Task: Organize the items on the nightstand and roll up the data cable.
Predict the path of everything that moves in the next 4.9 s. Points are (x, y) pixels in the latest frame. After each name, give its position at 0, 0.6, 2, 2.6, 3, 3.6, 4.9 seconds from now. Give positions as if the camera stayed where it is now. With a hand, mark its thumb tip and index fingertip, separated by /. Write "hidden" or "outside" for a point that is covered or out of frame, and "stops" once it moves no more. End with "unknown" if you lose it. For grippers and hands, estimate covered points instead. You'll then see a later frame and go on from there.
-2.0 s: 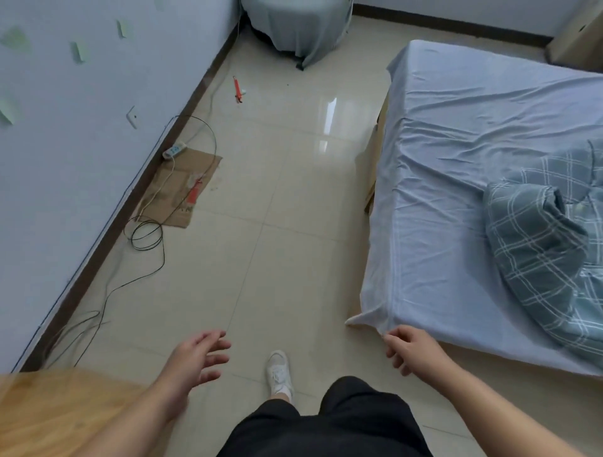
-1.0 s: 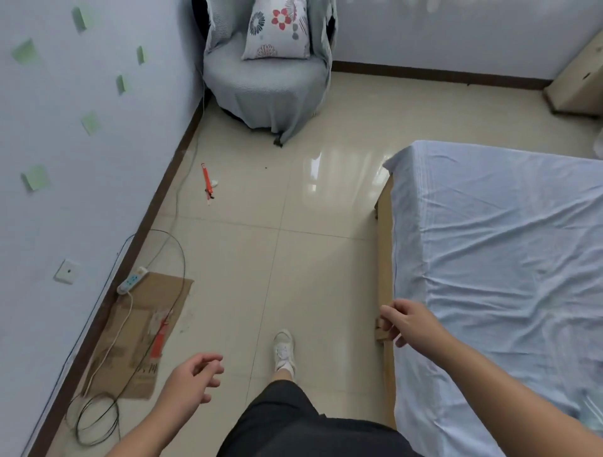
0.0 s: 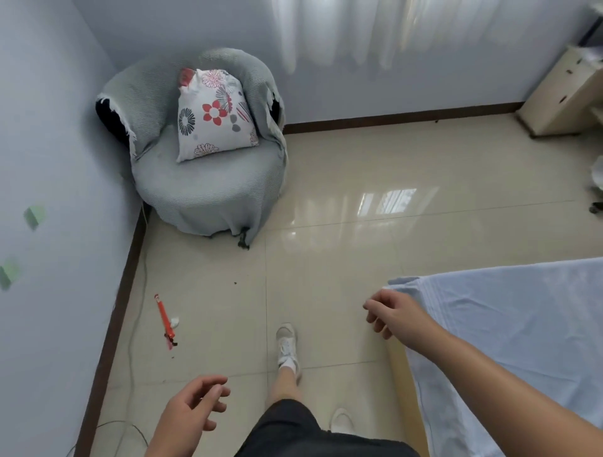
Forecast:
left hand: (215, 393)/(224, 387) (309, 162)/(316, 163) outside outside outside outside outside
right hand: (368, 305)/(367, 314) (415, 226)/(413, 234) outside outside outside outside outside

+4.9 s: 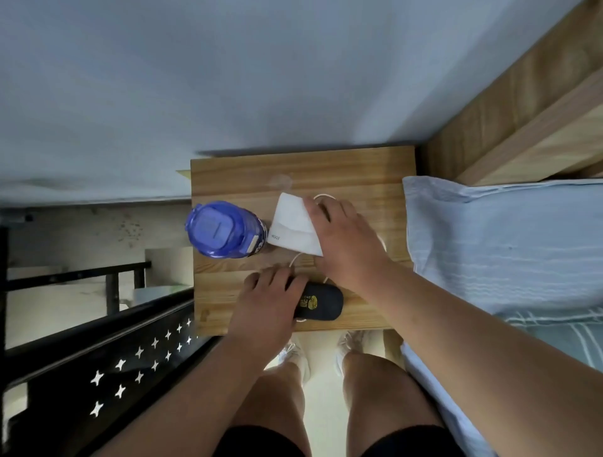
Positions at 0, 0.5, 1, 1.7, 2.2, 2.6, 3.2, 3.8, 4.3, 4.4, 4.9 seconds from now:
blue water bottle: (226, 231) (226, 231) (226, 231) (226, 231) (226, 231) (226, 231) (283, 138) (311, 119) stops
black glasses case: (309, 301) (335, 217) (354, 183) stops
white tissue pack: (303, 226) (390, 171) (393, 172) (393, 171) (398, 176) stops
white data cable: (325, 264) (325, 264) (325, 264) (325, 264) (325, 264) (325, 264) (325, 264) (332, 290) (366, 398) hidden hidden
left hand: (289, 324)/(296, 285) (362, 231)/(334, 227) (372, 198)/(340, 193) (364, 186)/(339, 185) (341, 239)/(345, 215) (279, 261)/(231, 228) (318, 169)/(287, 130) (320, 192)/(267, 147) (309, 321)/(332, 368) unknown
right hand: (320, 255)/(309, 193) (369, 195)/(419, 143) (369, 204)/(409, 155) (378, 194)/(412, 155) (383, 226)/(399, 191) (349, 281)/(386, 258) (359, 278)/(382, 272) (362, 279)/(365, 268) (436, 359)/(422, 358) outside unknown

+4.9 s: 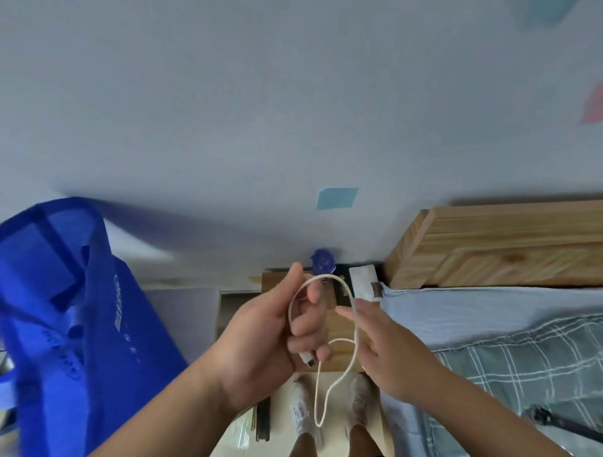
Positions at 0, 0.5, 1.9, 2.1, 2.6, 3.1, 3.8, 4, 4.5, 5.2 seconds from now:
white data cable: (332, 335) (320, 346) (311, 315) (310, 318) (310, 330) (305, 309) (301, 292) (328, 360) (319, 365) (322, 351)
left hand: (298, 261)/(320, 298) (266, 190)/(281, 207) (265, 248)/(284, 261) (269, 267)/(283, 282) (312, 322)/(302, 338) (328, 316)/(305, 352) (318, 289)/(326, 308) (326, 336)/(316, 382) (327, 316)/(319, 356) (307, 296)/(321, 332)
right hand: (354, 338)/(332, 315) (316, 363)/(327, 396) (301, 376)/(315, 401) (321, 348)/(339, 385) (333, 327)/(326, 359) (330, 314)/(313, 295) (303, 359)/(310, 393) (320, 364)/(329, 380) (324, 326)/(330, 330) (322, 328)/(316, 331)

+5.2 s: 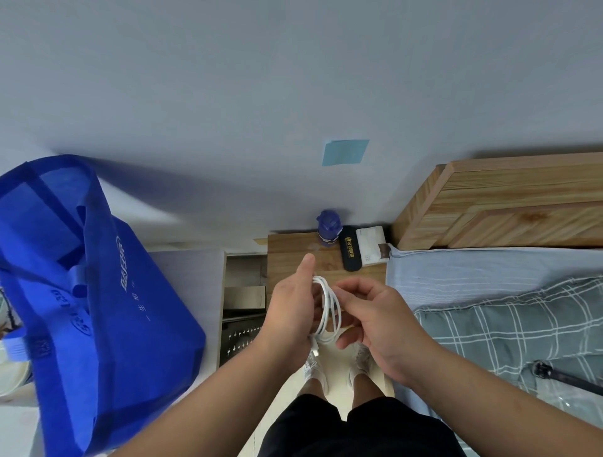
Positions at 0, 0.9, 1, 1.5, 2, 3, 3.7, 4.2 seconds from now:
white data cable: (327, 312) (349, 300) (349, 296) (334, 269) (341, 278) (337, 287) (333, 294) (326, 286)
left hand: (312, 257)/(326, 293) (332, 274)/(340, 293) (331, 271)/(339, 289) (307, 260)/(324, 272) (312, 263)/(328, 278) (323, 286)/(330, 271) (318, 291)/(328, 285) (313, 286)/(309, 279)
right hand: (327, 289)/(321, 292) (354, 270)/(341, 260) (355, 266)/(340, 258) (353, 283)/(339, 276) (338, 293)/(323, 292) (351, 295)/(341, 268) (342, 289)/(343, 274) (337, 289)/(337, 286)

